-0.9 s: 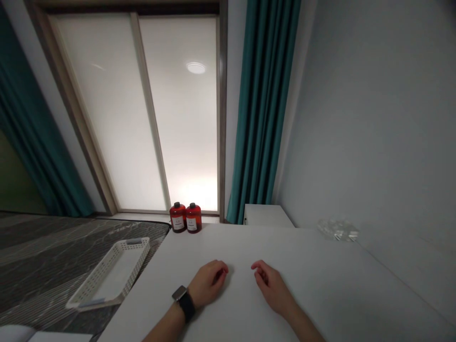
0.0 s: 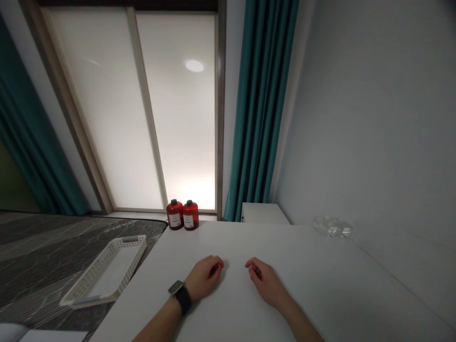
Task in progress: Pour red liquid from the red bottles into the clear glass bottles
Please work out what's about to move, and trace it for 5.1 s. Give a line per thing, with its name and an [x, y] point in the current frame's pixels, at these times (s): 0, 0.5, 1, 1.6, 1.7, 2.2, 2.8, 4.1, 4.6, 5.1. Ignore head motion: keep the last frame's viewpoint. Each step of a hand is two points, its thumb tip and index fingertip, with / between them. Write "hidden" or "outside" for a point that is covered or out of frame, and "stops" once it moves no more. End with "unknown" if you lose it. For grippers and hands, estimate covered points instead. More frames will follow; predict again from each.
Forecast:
square clear glass bottle: [326, 226] [326, 226] [326, 226] [326, 226] [326, 226] [326, 226] [326, 226] [290, 239] [240, 257] [223, 262]
square clear glass bottle: [341, 229] [341, 229] [341, 229] [341, 229] [341, 229] [341, 229] [337, 222] [318, 230] [263, 237] [250, 241]
left hand: [219, 267]/[223, 270] [219, 268]/[223, 271] [219, 268]/[223, 272] [221, 278]/[227, 278] [220, 283]/[228, 280] [220, 281]/[227, 282] [278, 252]/[281, 256] [291, 248]/[295, 231] [239, 272]/[245, 244] [214, 267]/[215, 242]
right hand: [249, 269]/[245, 270] [249, 268]/[245, 269] [249, 268]/[245, 270] [248, 271]/[244, 270] [245, 274]/[241, 271] [255, 275]/[246, 266] [332, 229]/[330, 221] [319, 239]/[311, 230] [265, 249]/[255, 242] [243, 260]/[239, 246]

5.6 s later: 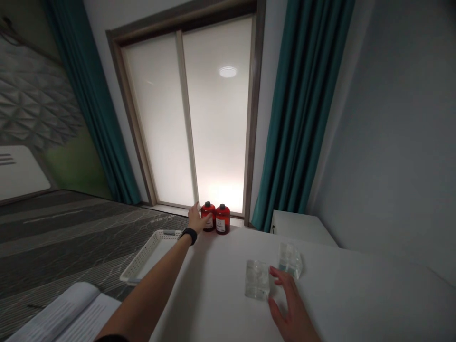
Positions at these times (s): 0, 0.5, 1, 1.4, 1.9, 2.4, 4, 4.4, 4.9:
red bottle with white label: [208, 217] [205, 229] [243, 253] [245, 256] [243, 257] [236, 254] [208, 216] stops
red bottle with white label: [222, 219] [222, 219] [222, 219] [222, 219] [222, 219] [222, 219] [222, 219] [224, 219] [235, 242]
square clear glass bottle: [257, 280] [257, 280] [264, 294] stops
black screw cap: [222, 206] [222, 206] [222, 206] [222, 206] [222, 206] [222, 206] [222, 206] [227, 216] [235, 230]
clear pump top with tube: [258, 269] [258, 269] [264, 283] [265, 282] [266, 282] [265, 282] [263, 281] [265, 281] [268, 282]
left hand: [211, 214]/[202, 203] [213, 225]/[206, 214] [248, 256]/[239, 233] [251, 267]/[244, 240] [249, 269]/[242, 240] [240, 264]/[234, 239] [214, 226]/[201, 212] [225, 213]/[228, 206] [243, 230]/[242, 221]
right hand: [273, 296]/[272, 270] [263, 292]/[266, 260] [271, 310]/[266, 272] [271, 311]/[266, 274] stops

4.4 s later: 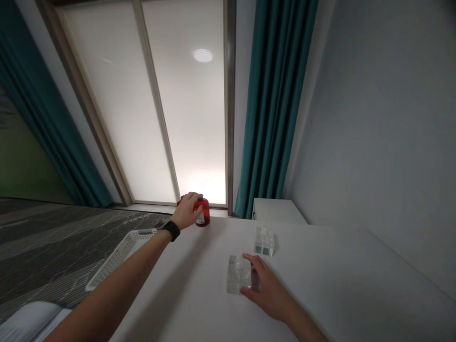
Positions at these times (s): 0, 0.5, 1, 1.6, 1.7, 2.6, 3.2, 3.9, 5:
red bottle with white label: [202, 212] [214, 233] [220, 252] [222, 251] [220, 250] [220, 250] [221, 252] [220, 251] [216, 249]
square clear glass bottle: [239, 275] [242, 275] [247, 276] [247, 280] stops
black screw cap: [205, 208] [212, 221] [220, 237] [221, 240] [220, 237] [219, 238] [217, 243] [221, 240] [272, 275]
left hand: [201, 206]/[203, 198] [220, 221]/[219, 212] [226, 263]/[218, 232] [228, 264]/[219, 233] [227, 261]/[216, 232] [225, 267]/[219, 235] [226, 270]/[221, 237] [225, 268]/[220, 236] [221, 256]/[214, 232]
right hand: [246, 290]/[242, 257] [249, 290]/[244, 257] [256, 291]/[249, 258] [228, 244]/[224, 237] [218, 241]/[219, 236] [225, 241]/[221, 237] [227, 240]/[220, 245] [227, 244]/[220, 232] [278, 278]/[272, 263]

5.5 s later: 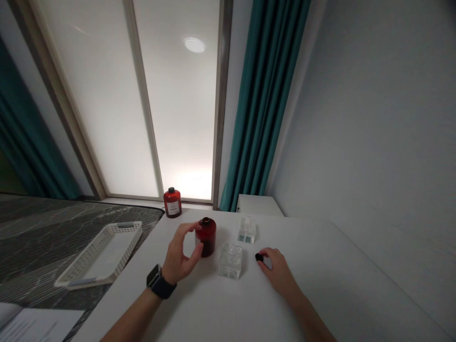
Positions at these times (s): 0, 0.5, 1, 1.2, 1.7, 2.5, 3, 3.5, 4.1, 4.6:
square clear glass bottle: [231, 261] [231, 261] [232, 276] [231, 276] [232, 286] [232, 283] stops
clear pump top with tube: [231, 252] [231, 252] [232, 266] [233, 266] hidden hidden hidden hidden [243, 254] [254, 264]
left hand: [200, 242]/[199, 225] [222, 284]/[224, 247] [231, 295]/[229, 256] [231, 296]/[229, 263] [229, 306]/[231, 267] stops
right hand: [262, 260]/[258, 256] [255, 260]/[251, 247] [244, 285]/[235, 257] [231, 274]/[229, 266] [234, 284]/[224, 283] [232, 259]/[230, 267] [223, 273]/[226, 253] [228, 265]/[229, 262] [241, 262]/[231, 254] [252, 265]/[247, 262]

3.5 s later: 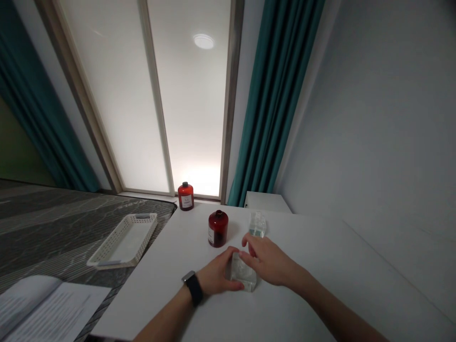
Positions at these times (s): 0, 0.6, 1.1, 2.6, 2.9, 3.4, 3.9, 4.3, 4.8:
red bottle with white label: [218, 229] [218, 229] [218, 229] [219, 227] [217, 231] [225, 248] [228, 251] stops
square clear glass bottle: [244, 272] [244, 271] [244, 270] [244, 270] [254, 263] [259, 260] [260, 257] [262, 257] [266, 258]
clear pump top with tube: hidden [257, 244] [267, 254] [280, 247] [280, 247] hidden hidden hidden hidden
left hand: [242, 291]/[242, 257] [241, 290]/[242, 258] [242, 289]/[242, 258] [224, 232]/[212, 209] [223, 244]/[217, 214] [229, 265]/[229, 233] [234, 272]/[233, 236] stops
right hand: [242, 254]/[242, 252] [255, 251]/[245, 243] [265, 255]/[260, 252] [245, 286]/[244, 253] [253, 276]/[255, 246] [261, 273]/[257, 245] [262, 271]/[256, 241] [263, 270]/[257, 244] [266, 272]/[266, 240]

